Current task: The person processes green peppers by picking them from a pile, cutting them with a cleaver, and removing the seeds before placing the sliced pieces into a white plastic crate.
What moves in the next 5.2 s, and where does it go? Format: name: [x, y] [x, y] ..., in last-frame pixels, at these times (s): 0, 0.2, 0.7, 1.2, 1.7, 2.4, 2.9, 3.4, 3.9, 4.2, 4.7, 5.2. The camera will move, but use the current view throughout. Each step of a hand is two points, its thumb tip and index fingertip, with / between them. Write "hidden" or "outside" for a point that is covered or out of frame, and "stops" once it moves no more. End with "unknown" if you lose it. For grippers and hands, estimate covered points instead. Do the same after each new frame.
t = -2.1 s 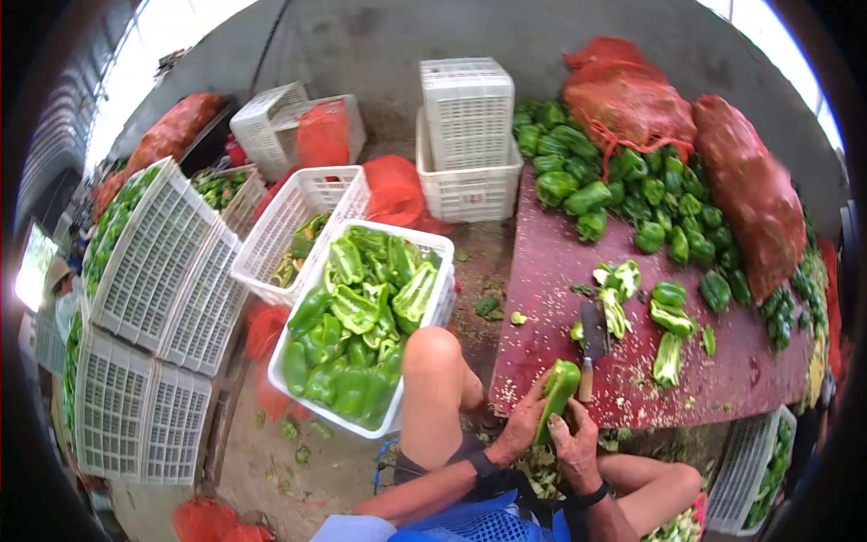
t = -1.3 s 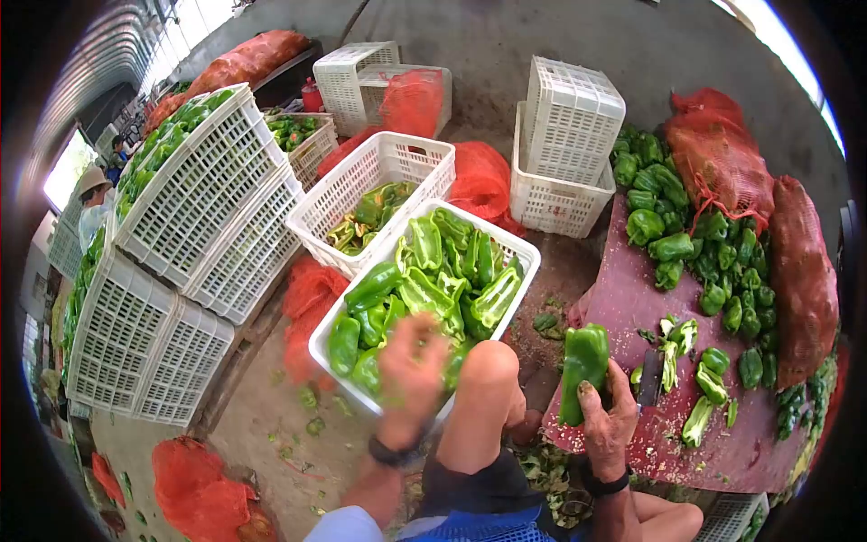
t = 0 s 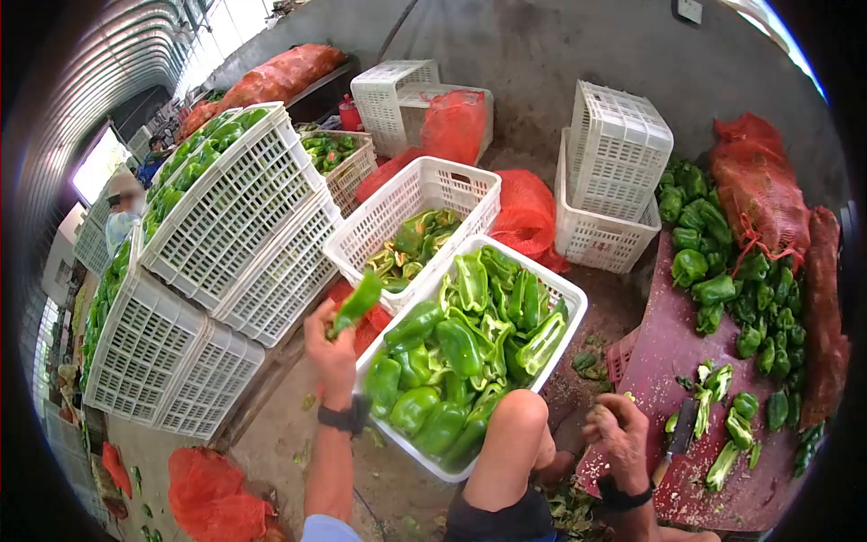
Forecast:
narrow green pepper piece: [356, 302] [354, 235] hidden hidden hidden hidden hidden hidden hidden hidden hidden hidden
green pepper half with pale core: [718, 381] [718, 381] [718, 381] [718, 381] [720, 377] [653, 459] [640, 490] [633, 509] [622, 500] [617, 511] [608, 524] [607, 522]
left hand: [351, 332]/[337, 309] [339, 262]/[333, 241] [518, 349]/[520, 336] [635, 485]/[643, 475] [655, 496]/[661, 485] [646, 425]/[654, 428] [652, 498]/[655, 477] [642, 520]/[657, 500] [631, 493]/[635, 477] [625, 490]/[631, 482] [626, 515]/[623, 508] [626, 508]/[624, 501]
right hand: [602, 410]/[599, 403] [643, 425]/[635, 425] [730, 441]/[726, 443] [718, 383]/[718, 386] [718, 380]/[719, 394] [670, 471]/[667, 447] [635, 500]/[645, 483] [626, 511]/[656, 487] [646, 499]/[645, 482] [654, 497]/[653, 481] [649, 505]/[653, 490] [654, 502]/[655, 498]

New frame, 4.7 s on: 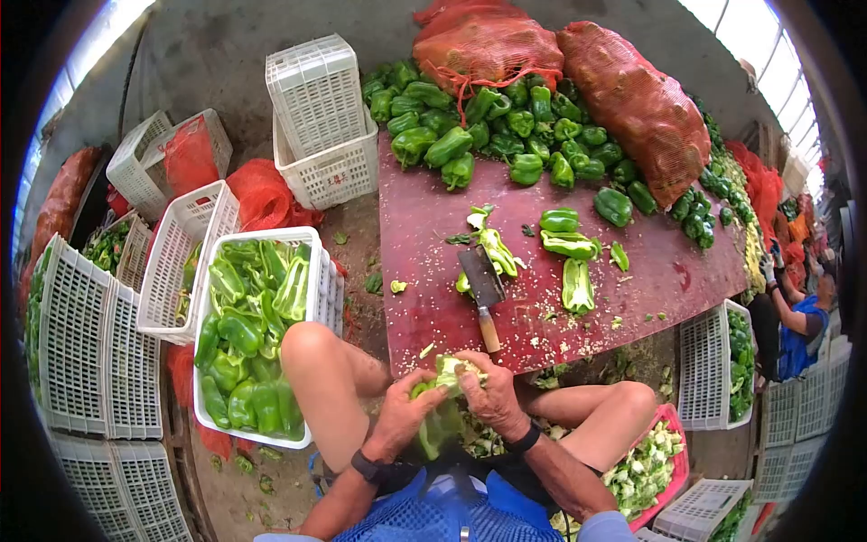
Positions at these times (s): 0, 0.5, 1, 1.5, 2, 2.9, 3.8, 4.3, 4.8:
green pepper half with pale core: [438, 411] [429, 410] [285, 391] [231, 362] [222, 363] [252, 367] stops
broad green pepper half: [577, 285] [577, 285] [577, 285] [577, 285] [577, 285] [577, 285] [575, 290] [504, 337] [462, 349]
left hand: [445, 393]/[443, 387] [430, 387]/[428, 381] [268, 376]/[264, 359] [242, 360]/[223, 348] [214, 361]/[187, 341] [249, 381]/[247, 368] [410, 377]/[414, 363] [491, 329]/[487, 321] [467, 349]/[456, 330]
right hand: [461, 370]/[459, 354] [472, 365]/[472, 360] [443, 389]/[439, 380] [448, 385]/[449, 382] [440, 389]/[442, 387] [452, 386]/[454, 387] [574, 297]/[590, 299] [522, 355]/[520, 344] [466, 367]/[464, 353]

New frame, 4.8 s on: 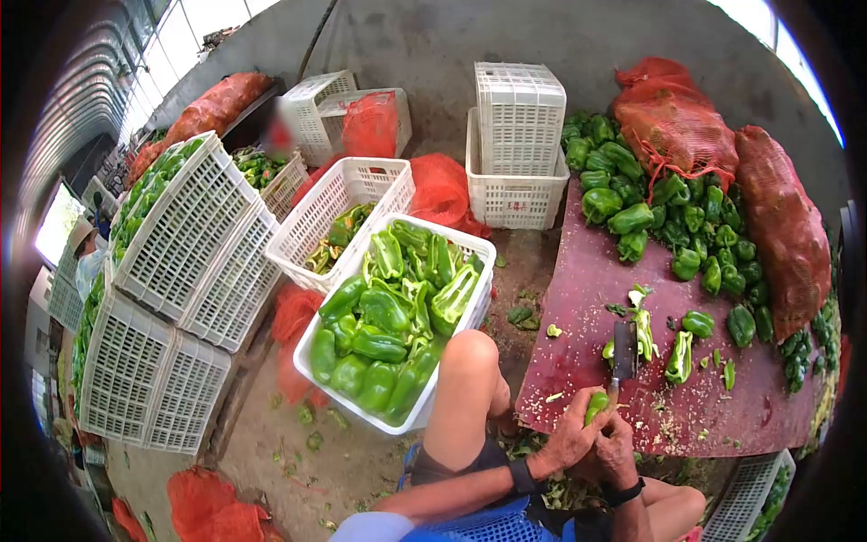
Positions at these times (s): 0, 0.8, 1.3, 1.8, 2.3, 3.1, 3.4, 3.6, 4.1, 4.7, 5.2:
broad green pepper half: [596, 408] [572, 420] [571, 412] [552, 408] [579, 395] [446, 300] [400, 297] [416, 320] [426, 340] stops
left hand: [607, 410]/[601, 390] [583, 402]/[593, 393] [574, 389]/[585, 385] [548, 380]/[566, 376] [559, 386]/[560, 366] [326, 307]/[318, 289] [342, 325]/[335, 306] [340, 324]/[335, 305] [391, 355]/[388, 330] [425, 363]/[427, 344] [426, 343]/[418, 315]
right hand: [589, 425]/[591, 412] [581, 441]/[595, 416] [598, 431]/[605, 408] [612, 444]/[600, 435] [615, 414]/[591, 397] [450, 325]/[454, 303] [386, 303]/[401, 292] [389, 327]/[407, 321] [385, 368]/[379, 340] [620, 344]/[618, 343] [621, 365]/[616, 369]

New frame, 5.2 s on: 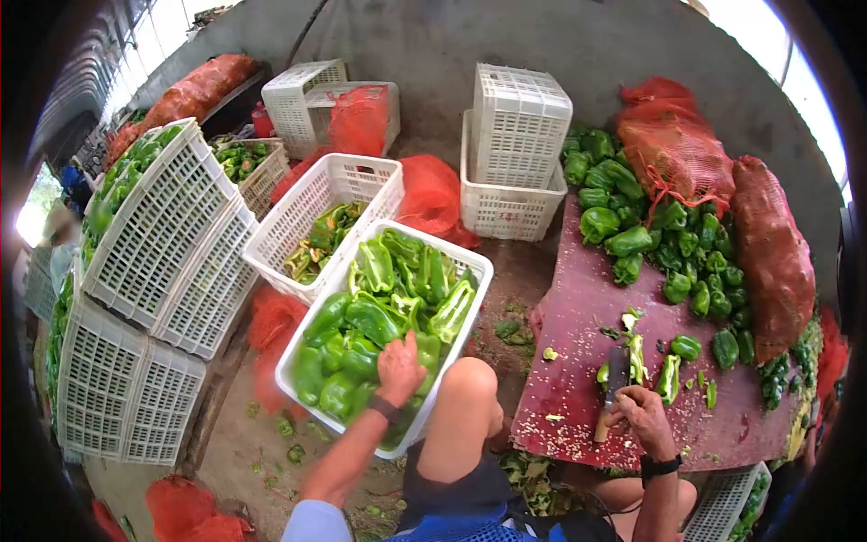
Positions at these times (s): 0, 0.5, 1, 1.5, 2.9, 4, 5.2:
broad green pepper half: [423, 355] [392, 342] hidden hidden hidden hidden hidden
curved green pepper half: [668, 379] [668, 379] [668, 379] [666, 377] [605, 440] [574, 428] [443, 372]
left hand: [418, 363]/[411, 334] [383, 341]/[378, 328] [339, 255]/[342, 251] [588, 397]/[584, 381] [627, 449]/[630, 424] [598, 421]/[601, 402] [450, 357]/[438, 313]
right hand: [622, 396]/[616, 398] [610, 398]/[602, 401] [618, 400]/[610, 405] [670, 373]/[677, 381] [604, 445]/[605, 445] [592, 451]/[594, 440] [506, 456]/[511, 418]

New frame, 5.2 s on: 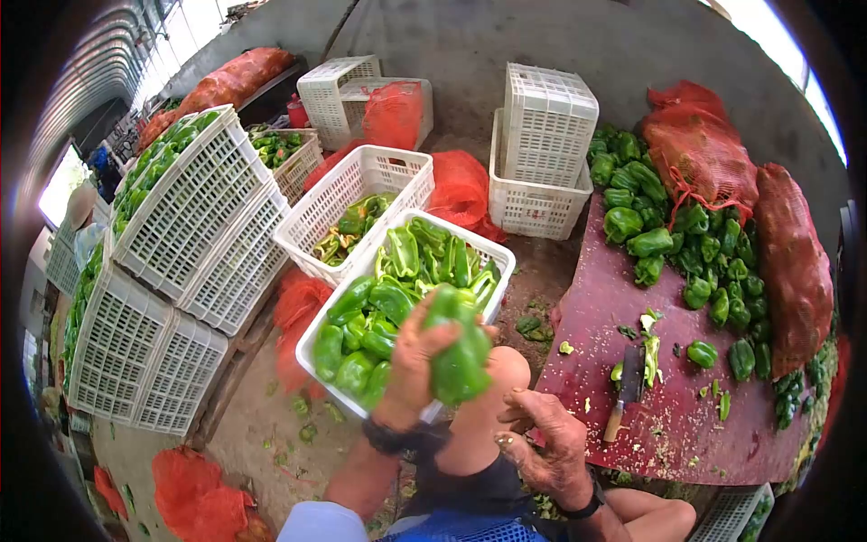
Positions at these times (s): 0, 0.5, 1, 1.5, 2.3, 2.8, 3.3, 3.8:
curved green pepper half: [455, 346] [430, 353] stops
green pepper half with white ribs: [650, 360] [650, 360] [650, 360] [650, 360] [649, 370] [666, 392] [636, 434] [639, 441]
cleaver with wooden handle: [629, 385] [629, 385] [629, 385] [629, 385] [629, 385] [629, 385] [584, 390] [609, 406]
left hand: [461, 327]/[454, 288] [429, 350]/[418, 329] [432, 364]/[418, 335] [433, 367]/[432, 355] [560, 417]/[571, 404] [610, 420]/[608, 403] [633, 418]/[633, 416] [626, 446]/[632, 433]
right hand: [509, 436]/[516, 395] [585, 416]/[577, 410] [567, 423]/[560, 421] [601, 410]/[594, 406] [655, 359]/[650, 347] [679, 401]/[682, 397] [655, 443]/[650, 432] [628, 446]/[637, 433]

